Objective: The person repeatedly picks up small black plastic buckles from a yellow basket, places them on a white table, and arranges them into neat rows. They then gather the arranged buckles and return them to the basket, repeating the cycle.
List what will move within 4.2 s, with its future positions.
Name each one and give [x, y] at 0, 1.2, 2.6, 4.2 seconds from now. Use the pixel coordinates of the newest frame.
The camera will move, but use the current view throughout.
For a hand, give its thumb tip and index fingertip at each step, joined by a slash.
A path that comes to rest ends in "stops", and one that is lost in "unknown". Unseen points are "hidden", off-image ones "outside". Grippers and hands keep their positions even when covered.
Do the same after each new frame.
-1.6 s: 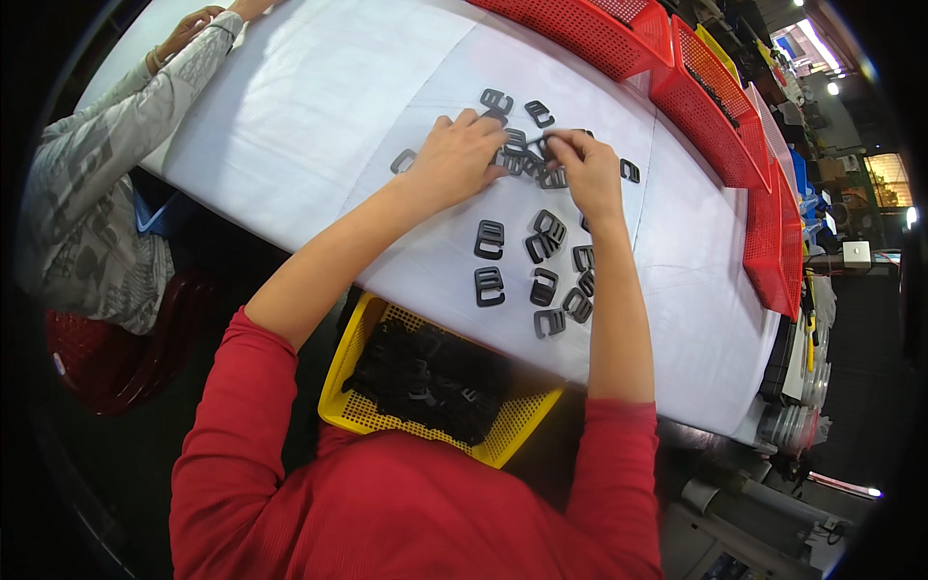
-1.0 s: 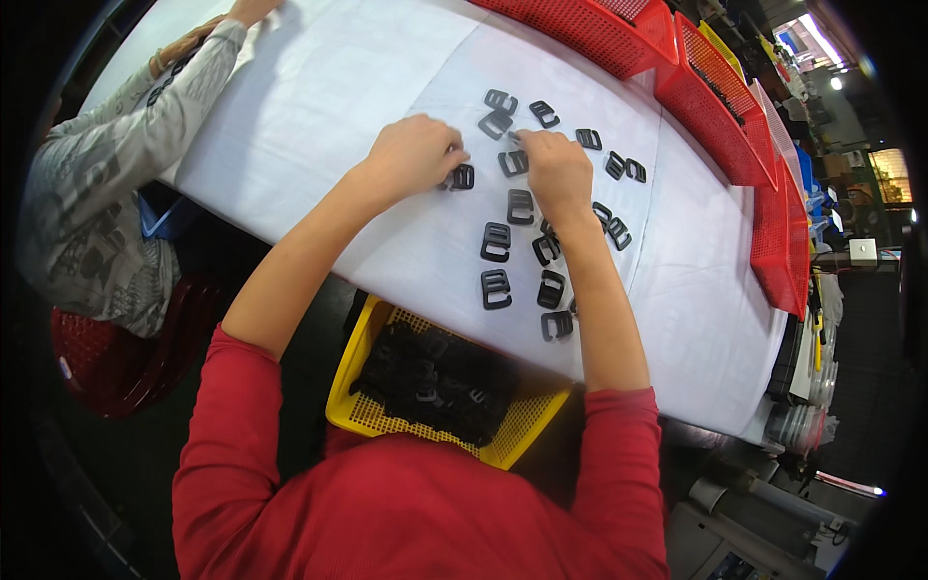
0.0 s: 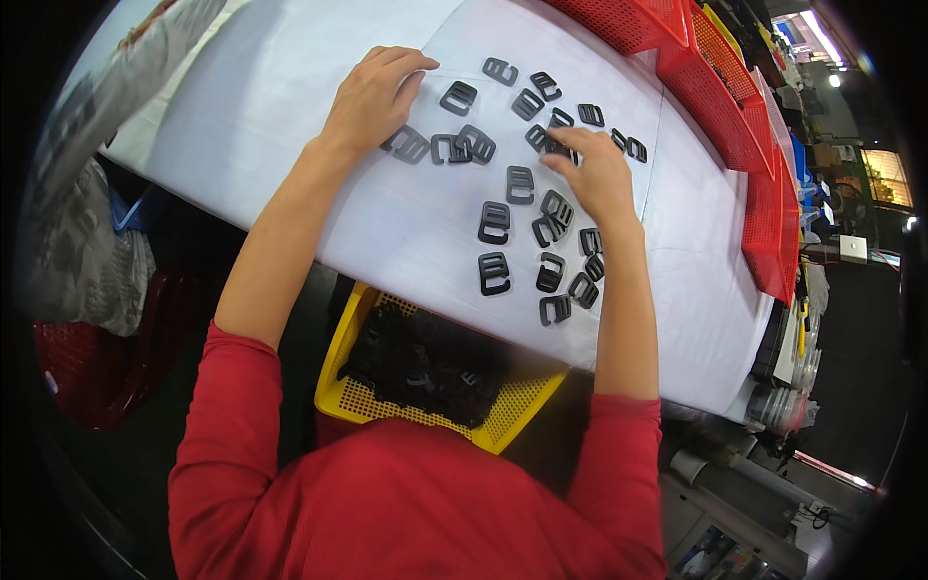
left hand: [413, 77]/[430, 65] [417, 88]/[432, 78] [456, 141]/[472, 123] [511, 267]/[543, 229]
right hand: [547, 155]/[552, 133] [509, 172]/[509, 154] [534, 159]/[541, 136] [558, 304]/[561, 288]

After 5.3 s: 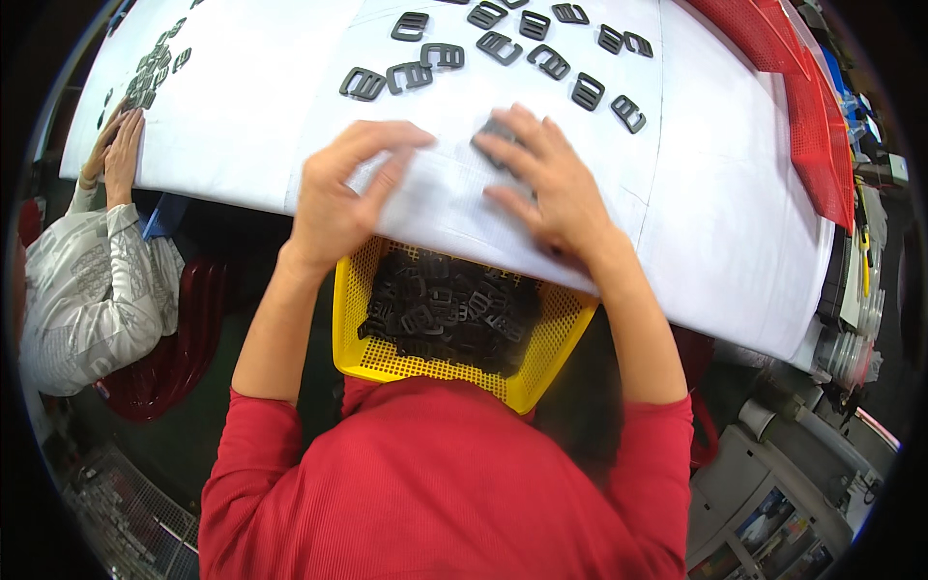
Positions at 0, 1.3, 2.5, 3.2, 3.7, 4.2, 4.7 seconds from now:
yellow plastic basket: [455, 322] [455, 322] [455, 322] [455, 322] [459, 300] [419, 317] [284, 248]
handful of black buckles: [558, 32] [558, 32] [523, 13] [472, 235] hidden hidden hidden
left hand: [406, 156]/[423, 140] [398, 60]/[426, 36] [441, 7]/outside [443, 220]/[471, 199] [367, 306]/[374, 277] [306, 359]/[302, 319] [133, 274]/[154, 224]
right hand: [487, 189]/[483, 139] [516, 95]/[509, 59] [610, 29]/[624, 16] [514, 228]/[494, 198] [544, 342]/[557, 318] [507, 384]/[508, 334] [490, 293]/[451, 256]

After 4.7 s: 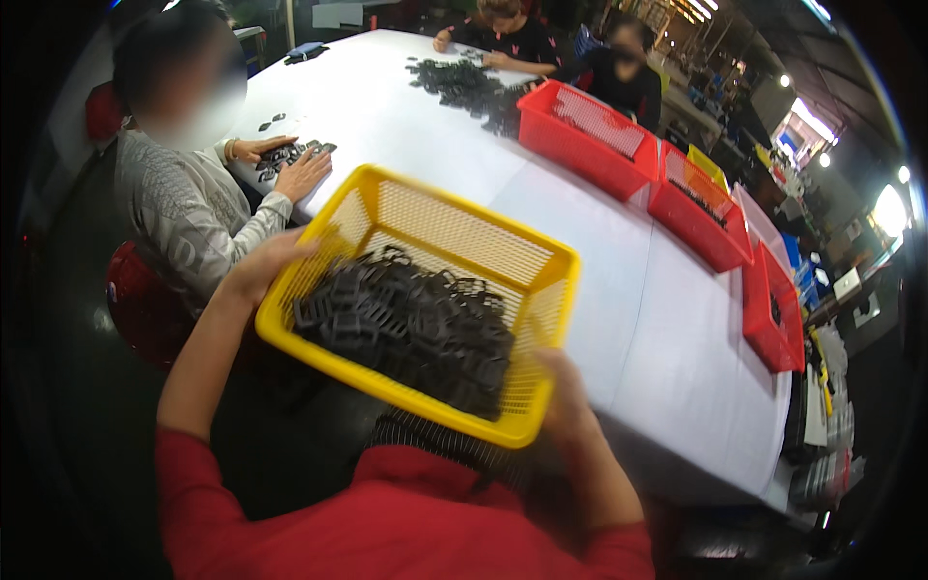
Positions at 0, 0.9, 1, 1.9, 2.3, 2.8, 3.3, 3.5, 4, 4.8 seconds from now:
yellow plastic basket: [420, 302] [668, 121] [661, 116] [654, 101] [663, 297] [659, 320] stops
heap of black buckles: hidden hidden hidden hidden hidden hidden [480, 96] [480, 96] [480, 96] [490, 130]
left hand: [312, 245]/[334, 237] [490, 221]/[491, 206] unknown
right hand: [529, 351]/[509, 339] [691, 107]/[732, 120] [682, 102]/[725, 115] [714, 139]/[732, 117] [722, 336]/[718, 337] [672, 217]/[675, 194] [547, 151]/[541, 144] [497, 139]/[490, 134] [470, 130]/[465, 122] [507, 114]/[519, 119]

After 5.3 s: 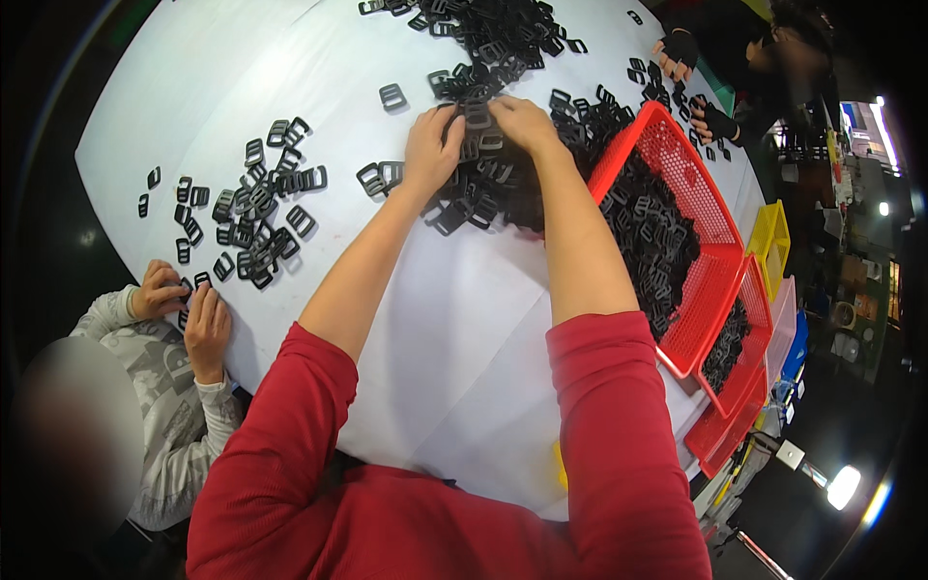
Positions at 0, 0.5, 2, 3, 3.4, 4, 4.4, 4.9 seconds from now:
yellow plastic basket: [560, 464] [560, 464] [560, 464] [560, 464] [560, 464] [622, 434] [434, 524] [421, 498]
heap of black buckles: [486, 174] [472, 321] [483, 374] stops
heap of black buckles: [583, 130] [583, 130] [598, 156] [471, 290] [472, 364] stops
left hand: [461, 119]/[457, 109] [441, 309]/[436, 284] [406, 381]/[415, 366] [411, 357]/[405, 332] [398, 324]/[395, 300] [480, 483]/[486, 473] [345, 527]/[348, 502] [362, 499]/[364, 481]
right hand: [488, 107]/[488, 102] [458, 280]/[464, 266] [633, 104]/[636, 95] [497, 272]/[475, 265] [606, 410]/[592, 384] [619, 472]/[631, 458] [473, 529]/[490, 522] [463, 519]/[472, 505]

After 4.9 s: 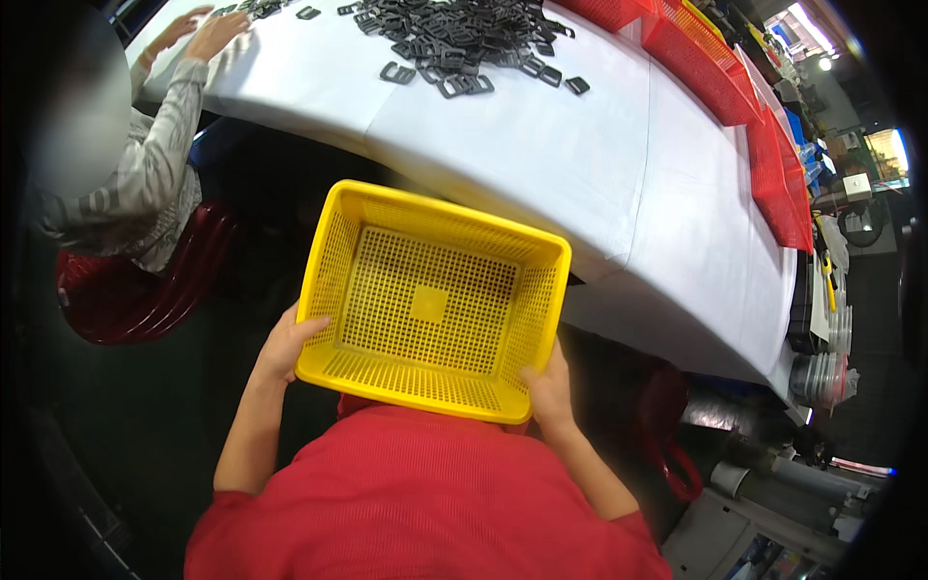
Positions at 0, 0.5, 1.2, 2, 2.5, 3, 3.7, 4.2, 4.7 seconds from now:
yellow plastic basket: [432, 302] [476, 302] stops
black plastic buckle: hidden hidden hidden [513, 129] [492, 136] [477, 143] stops
black plastic buckle: hidden hidden hidden [536, 148] [549, 153] [561, 179] stops
black plastic buckle: hidden hidden hidden [561, 123] [561, 123] [554, 128] [547, 153] stops
black plastic buckle: hidden hidden hidden hidden hidden hidden hidden [529, 51] [510, 61]
left hand: [327, 317]/[335, 295] [381, 299]/[385, 278] [407, 67]/[388, 39] [509, 120]/[526, 105] [484, 129]/[507, 102] [488, 113]/[527, 106] [480, 102]/[526, 85] [502, 67]/[520, 56] [505, 60]/[504, 59]
right hand: [524, 363]/[531, 323] [547, 373]/[561, 339] [596, 124]/[616, 105] [563, 156]/[573, 131] [565, 167]/[558, 152] [549, 147]/[548, 136] [554, 123]/[567, 102] [527, 103]/[537, 89] [528, 82]/[536, 92]

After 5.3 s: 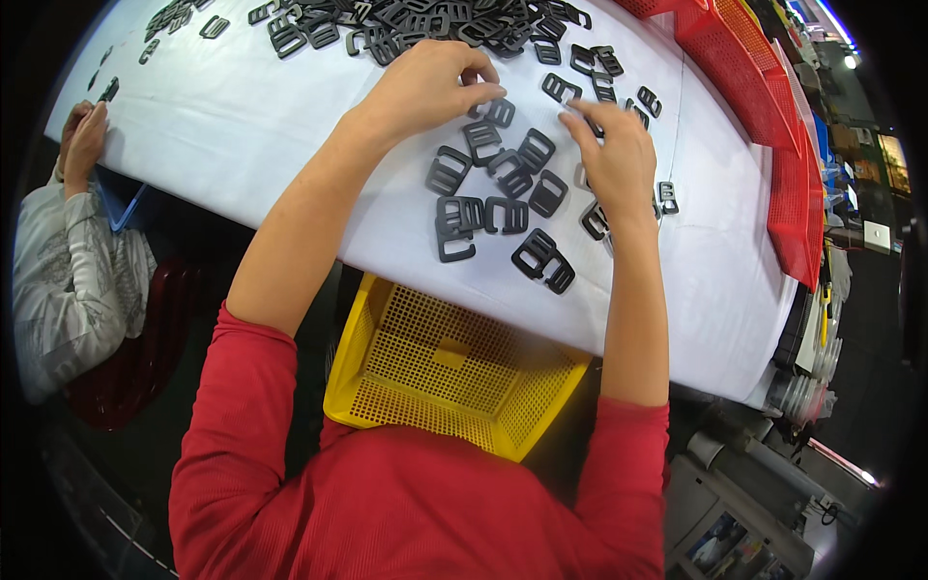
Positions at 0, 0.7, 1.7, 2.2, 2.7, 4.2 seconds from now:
black plastic buckle: [506, 216] [506, 216] [506, 216] [465, 204] [478, 206] hidden
black plastic buckle: hidden [622, 235] [619, 266] [627, 271] [621, 269] hidden
left hand: [494, 86]/[487, 78] [486, 59]/[490, 53] [600, 136]/[605, 119] [449, 215]/[447, 195] [443, 255]/[462, 207] [400, 121]/[428, 108]
right hand: [561, 121]/[570, 103] [628, 203]/[641, 185] [612, 214]/[628, 189] [499, 239]/[505, 205] [607, 275]/[624, 250] [585, 196]/[593, 163]

